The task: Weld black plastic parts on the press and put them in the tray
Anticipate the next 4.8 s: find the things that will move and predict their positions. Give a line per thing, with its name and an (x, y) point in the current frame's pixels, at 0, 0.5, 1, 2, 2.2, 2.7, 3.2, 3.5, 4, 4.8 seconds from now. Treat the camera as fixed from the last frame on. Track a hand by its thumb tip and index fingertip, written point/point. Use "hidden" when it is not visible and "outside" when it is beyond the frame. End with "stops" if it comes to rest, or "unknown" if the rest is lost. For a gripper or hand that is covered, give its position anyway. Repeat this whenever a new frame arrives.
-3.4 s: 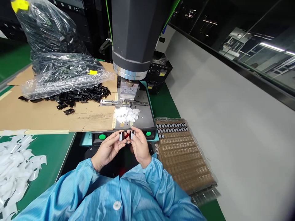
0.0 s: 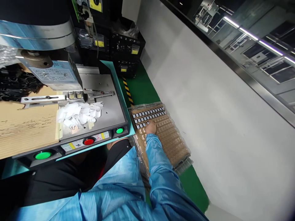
small white plastic piece: hidden hidden hidden (59, 119) (53, 123) (65, 129) (58, 127) (50, 101) (73, 93) (71, 92)
small white plastic piece: hidden hidden hidden (103, 110) (101, 111) (72, 127) (70, 125) (88, 101) (81, 92) (80, 93)
right hand: (148, 125)/(148, 121) (148, 124)/(148, 121) (140, 114)/(140, 112) (105, 112)/(104, 112) (100, 112)/(102, 113) (67, 133)/(79, 129) (69, 127)/(79, 127) (92, 103)/(91, 103) (82, 97)/(80, 94) (79, 101)/(76, 92)

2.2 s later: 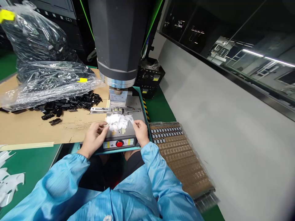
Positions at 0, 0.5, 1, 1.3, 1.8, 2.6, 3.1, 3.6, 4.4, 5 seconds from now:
small white plastic piece: (107, 125) (116, 130) (115, 127) (109, 112) (117, 108) (116, 108) (116, 108) (116, 108) hidden hidden
small white plastic piece: (132, 122) (120, 129) (119, 127) (127, 114) (121, 108) (121, 109) hidden hidden hidden hidden
black plastic part: hidden hidden hidden hidden hidden hidden (53, 119) (87, 124) (76, 123) (77, 123)
left hand: (109, 127)/(108, 124) (117, 131)/(117, 130) (116, 129)/(113, 130) (109, 114)/(108, 114) (117, 110)/(117, 110) (115, 113)/(115, 111) (63, 117)/(55, 117) (94, 124)/(91, 122) (78, 128)/(85, 122) (80, 124)/(80, 123)
right hand: (132, 123)/(132, 124) (118, 132)/(122, 132) (120, 129)/(123, 130) (130, 116)/(128, 116) (121, 111)/(120, 109) (120, 114)/(118, 107) (120, 113)/(119, 108) (121, 114)/(119, 107) (92, 120)/(88, 122) (89, 123)/(88, 121)

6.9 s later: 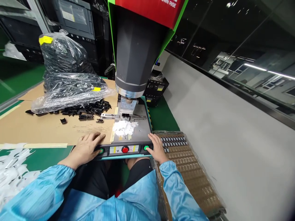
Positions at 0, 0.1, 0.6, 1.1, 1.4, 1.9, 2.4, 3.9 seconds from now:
black plastic part: (124, 115) (124, 115) (124, 115) (124, 115) (124, 115) (124, 115) (123, 114) (120, 149)
black plastic part: (128, 115) (128, 115) (128, 115) (128, 115) (128, 115) (128, 115) (129, 115) (129, 147)
left hand: (99, 148)/(104, 135) (100, 147)/(104, 135) (105, 132)/(104, 125) (106, 132)/(103, 122) (122, 138)/(118, 124) (120, 128)/(117, 118) (128, 116)/(126, 114) (120, 148)/(123, 144)
right hand: (148, 147)/(148, 135) (148, 147)/(147, 134) (145, 141)/(145, 131) (135, 129)/(134, 123) (132, 131)/(133, 123) (133, 125)/(133, 118) (127, 116)/(129, 115) (130, 148)/(129, 141)

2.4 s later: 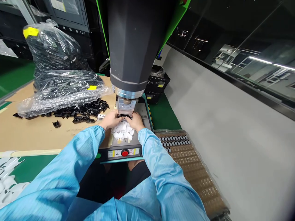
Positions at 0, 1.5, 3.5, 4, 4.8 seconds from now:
black plastic part: (121, 115) (118, 156) hidden hidden hidden
black plastic part: (128, 116) (128, 155) hidden hidden hidden
left hand: (127, 117)/(125, 115) (118, 154)/(121, 150) unknown
right hand: (126, 117)/(128, 115) (129, 155)/(129, 146) (173, 154)/(177, 151) (175, 152)/(175, 148) (134, 141)/(135, 137)

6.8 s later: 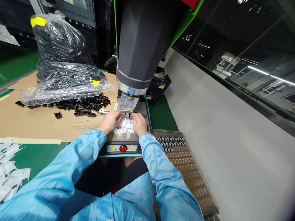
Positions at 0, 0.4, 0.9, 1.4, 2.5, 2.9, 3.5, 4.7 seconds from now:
black plastic part: hidden hidden hidden (97, 121) (107, 117) (124, 113) stops
left hand: (122, 116)/(123, 116) (123, 118)/(126, 114) (121, 116)/(121, 112) (97, 122)/(98, 119) (104, 120)/(106, 117) (123, 116)/(124, 114) (111, 120)/(112, 119) (116, 121)/(115, 122)
right hand: (135, 117)/(131, 114) (129, 118)/(126, 114) (131, 119)/(127, 114) (121, 125)/(117, 121) (132, 117)/(130, 114) (127, 116)/(127, 113) (135, 128)/(133, 122) (134, 128)/(133, 123)

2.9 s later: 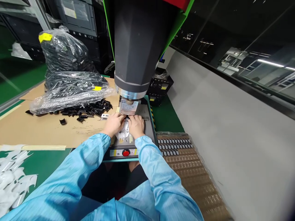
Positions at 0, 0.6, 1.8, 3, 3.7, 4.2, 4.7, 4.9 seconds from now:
left hand: (124, 120)/(126, 118) (113, 125)/(114, 123) (118, 125)/(117, 126) (122, 137)/(117, 123) (126, 119)/(125, 116) (124, 117)/(124, 114) (126, 119)/(125, 117) (126, 121)/(126, 117)
right hand: (129, 120)/(129, 117) (136, 132)/(135, 126) (135, 132)/(134, 127) (124, 134)/(132, 122) (128, 118)/(131, 115) (134, 117)/(134, 114) (130, 119)/(129, 116) (132, 121)/(128, 116)

